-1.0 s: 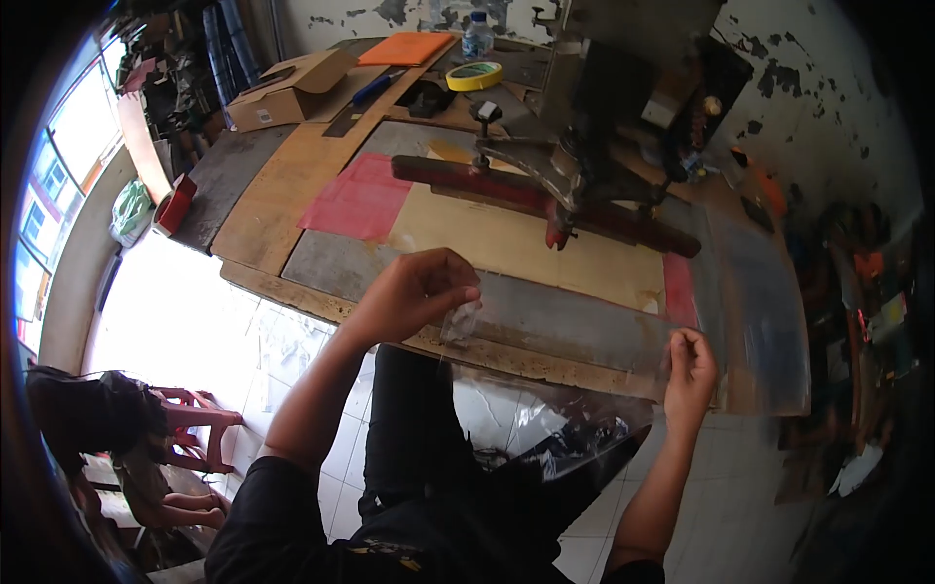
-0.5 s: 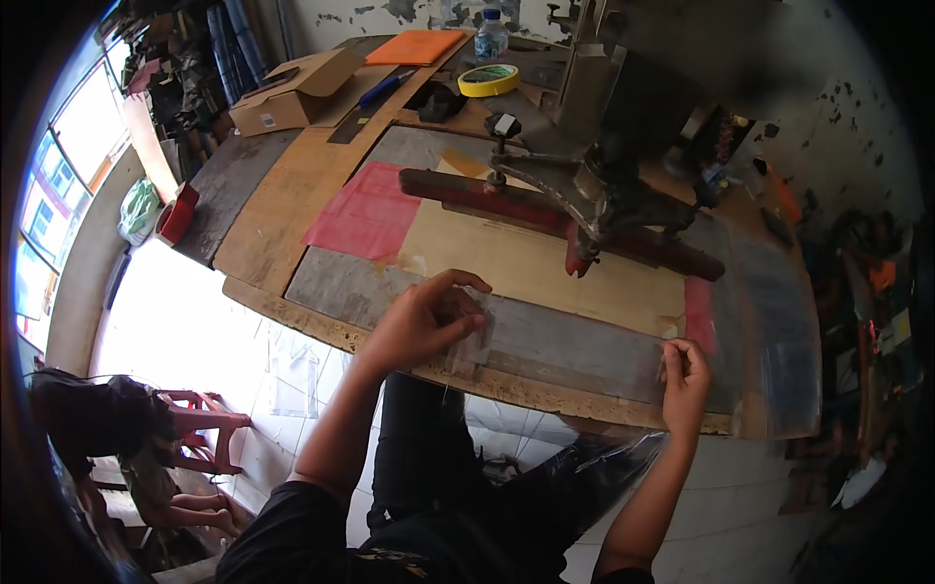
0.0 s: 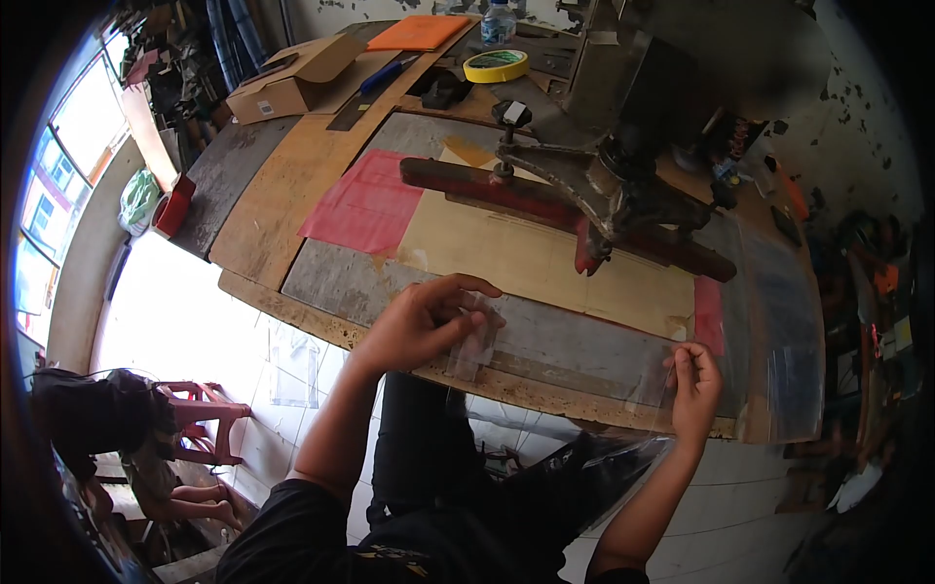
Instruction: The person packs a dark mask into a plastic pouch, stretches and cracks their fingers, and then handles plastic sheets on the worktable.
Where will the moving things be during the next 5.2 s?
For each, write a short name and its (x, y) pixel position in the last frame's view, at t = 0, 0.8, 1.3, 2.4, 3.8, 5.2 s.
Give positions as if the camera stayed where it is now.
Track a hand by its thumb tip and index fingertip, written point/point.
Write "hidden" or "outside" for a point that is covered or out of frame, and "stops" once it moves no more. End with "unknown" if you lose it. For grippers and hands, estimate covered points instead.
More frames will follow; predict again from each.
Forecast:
left hand: (483, 323)/(493, 293) (487, 333)/(496, 299) (487, 340)/(493, 309) (487, 336)/(495, 315) (488, 346)/(494, 324) (489, 332)/(497, 323)
right hand: (681, 348)/(674, 348) (657, 380)/(662, 347) (662, 380)/(670, 376) (680, 387)/(682, 388) (689, 377)/(692, 373) (687, 384)/(692, 383)

